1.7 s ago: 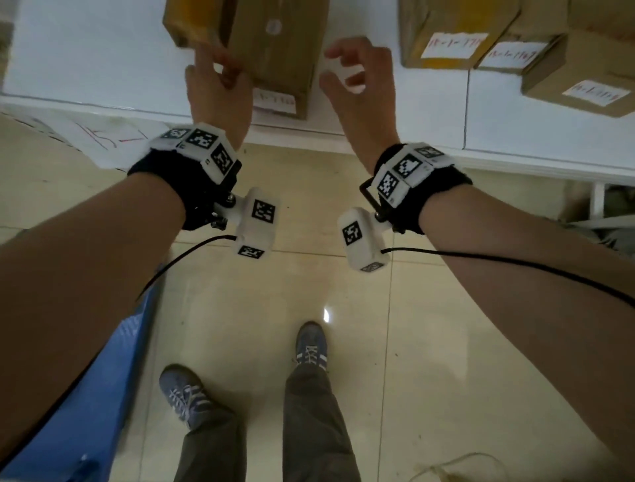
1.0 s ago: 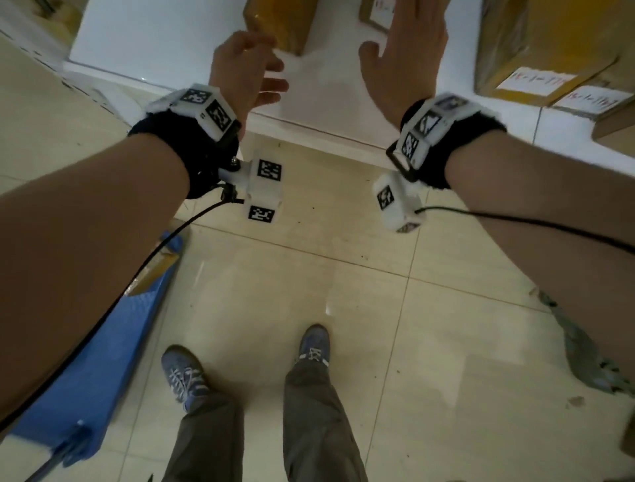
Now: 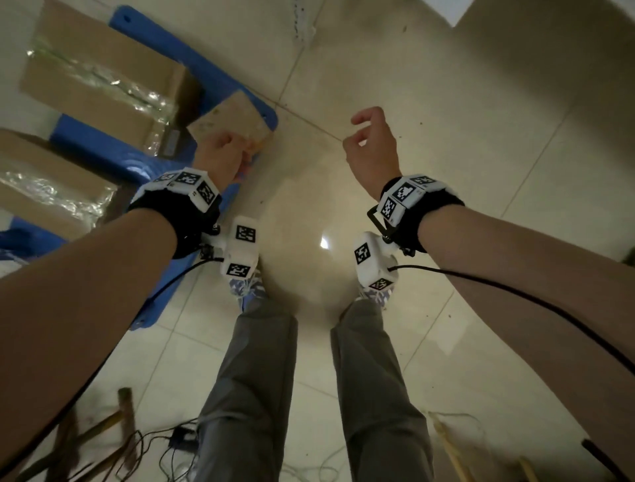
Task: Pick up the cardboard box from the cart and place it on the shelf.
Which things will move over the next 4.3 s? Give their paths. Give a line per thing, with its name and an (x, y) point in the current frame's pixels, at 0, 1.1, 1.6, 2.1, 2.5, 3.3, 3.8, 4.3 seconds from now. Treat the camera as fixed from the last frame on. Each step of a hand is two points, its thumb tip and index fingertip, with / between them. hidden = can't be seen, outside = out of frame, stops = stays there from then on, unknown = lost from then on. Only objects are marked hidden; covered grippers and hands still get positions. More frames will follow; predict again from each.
small yellow-taped box with 15H label: (231, 122) (232, 140) (259, 188) (342, 220) (363, 228) (367, 232) (381, 244) (380, 256)
left hand: (243, 138)/(253, 148) (205, 154)/(215, 158) (224, 186)/(211, 190) (311, 259)/(306, 196) (325, 249)/(350, 212) (363, 224)/(337, 206) (361, 274)/(358, 208) (369, 269)/(358, 212)
right hand: (347, 143)/(351, 126) (246, 142)/(264, 133) (277, 158)/(295, 175) (379, 199)/(368, 221) (394, 224)/(381, 227) (386, 266)/(381, 261) (438, 251)/(414, 249) (433, 246)/(413, 247)

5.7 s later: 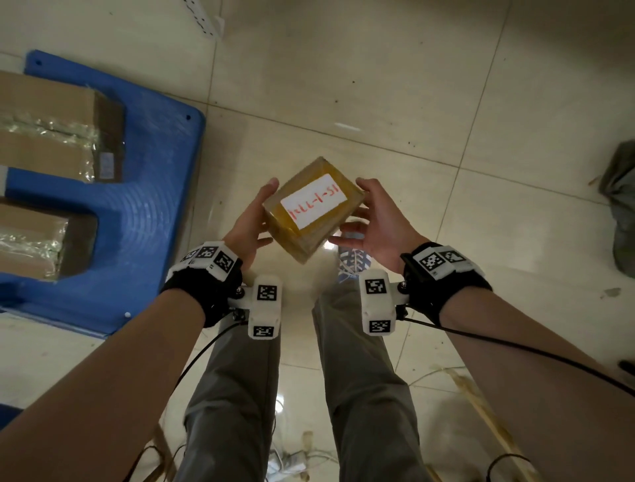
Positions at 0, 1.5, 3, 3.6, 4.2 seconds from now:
small yellow-taped box with 15H label: (313, 209) (355, 196) outside outside outside
left hand: (278, 179)/(291, 198) (301, 127)/(331, 193) outside outside outside
right hand: (354, 184)/(340, 201) (386, 147)/(378, 123) outside outside outside

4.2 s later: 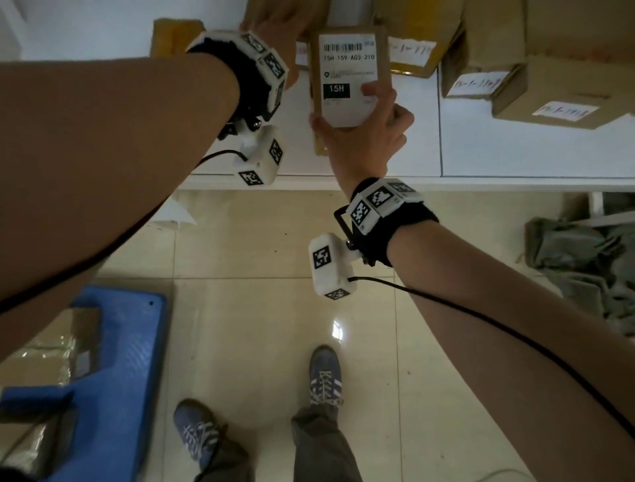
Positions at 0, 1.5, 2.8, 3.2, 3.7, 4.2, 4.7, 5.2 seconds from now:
brown cardboard box with white label: (293, 20) (252, 68) hidden hidden hidden hidden hidden hidden
small yellow-taped box with 15H label: (349, 84) (315, 66) hidden hidden hidden hidden hidden hidden
long clear-taped cardboard box: (35, 442) (35, 442) (35, 442) (35, 442) (35, 442) (26, 433) (56, 432) (110, 445)
left hand: (282, 69)/(298, 7) (244, 96)/(230, 61) outside outside outside outside outside outside/(35, 481)
right hand: (316, 116)/(364, 92) (319, 152)/(324, 127) (94, 381)/(94, 381) (53, 413)/(54, 413) (20, 452)/(36, 419) (13, 455)/(25, 454) outside/(30, 452) (28, 463)/(58, 471)

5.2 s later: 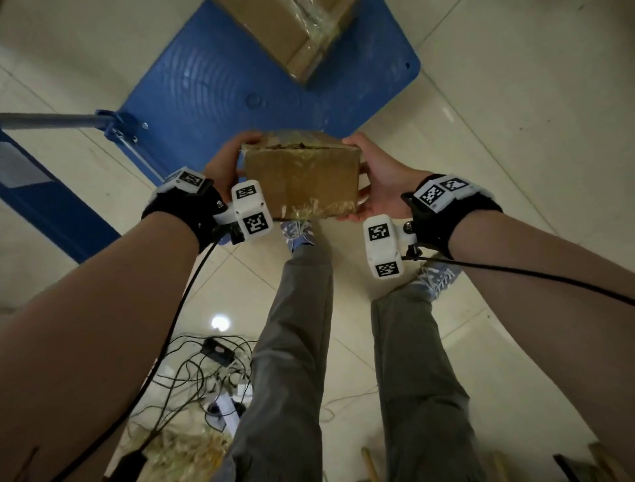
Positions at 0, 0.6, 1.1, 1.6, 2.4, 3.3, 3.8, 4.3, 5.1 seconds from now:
long clear-taped cardboard box: (301, 177) (419, 204) (493, 198) (457, 212) (426, 177) (454, 232) (564, 205) outside hidden
left hand: (269, 139)/(274, 156) (436, 177)/(421, 194) (492, 265)/(500, 184) (443, 231)/(505, 205) (451, 167)/(414, 179) (484, 289)/(474, 224) (627, 308)/(632, 183) unknown
right hand: (340, 143)/(334, 173) (491, 221)/(466, 234) (540, 219)/(511, 224) (573, 239)/(527, 255) (465, 252)/(525, 206) (531, 239)/(488, 254) outside unknown

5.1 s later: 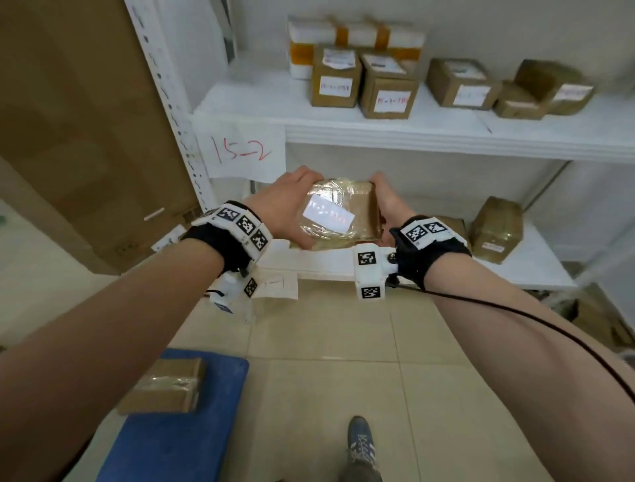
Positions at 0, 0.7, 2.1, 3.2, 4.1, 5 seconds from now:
long clear-taped cardboard box: (340, 212) outside outside outside hidden hidden
left hand: (313, 249)/(320, 181) outside outside outside (166, 182)/(166, 210) (135, 393)/(143, 403)
right hand: (366, 174)/(352, 198) outside outside outside (189, 167)/(190, 181) (198, 359)/(195, 360)

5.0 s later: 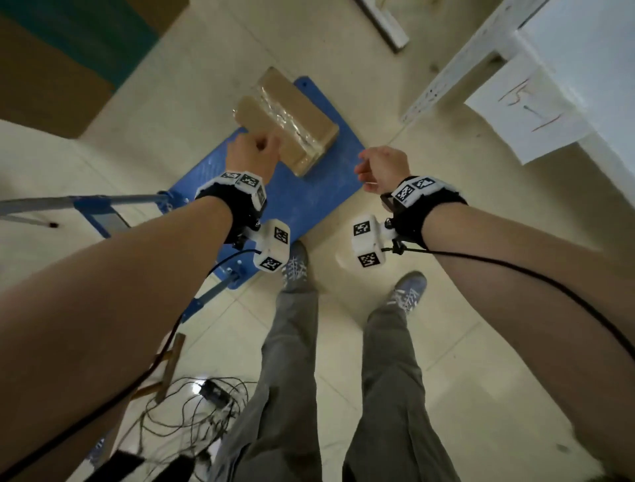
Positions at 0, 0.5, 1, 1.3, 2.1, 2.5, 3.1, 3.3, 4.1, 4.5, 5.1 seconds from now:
large clear-taped cardboard box: (286, 121) (286, 121) (286, 121) (287, 132) (297, 148) (335, 172) (422, 214) (442, 223) (438, 250) (425, 251) (429, 257)
left hand: (270, 141)/(273, 163) (277, 172)/(278, 180) (289, 161)/(287, 169) (293, 158)/(294, 166) (281, 160)/(286, 171) (310, 168)/(312, 185) (417, 227)/(384, 200) (430, 251)/(404, 215) (399, 243)/(410, 205) (389, 243)/(399, 207) (414, 250)/(400, 220)
right hand: (364, 157)/(361, 159) (336, 162)/(334, 163) (319, 145)/(333, 130) (320, 141)/(336, 126) (321, 147)/(325, 158) (365, 174)/(362, 183) (449, 237)/(450, 231) (513, 229)/(481, 229) (496, 244)/(460, 253) (476, 248)/(451, 255) (476, 258)/(469, 268)

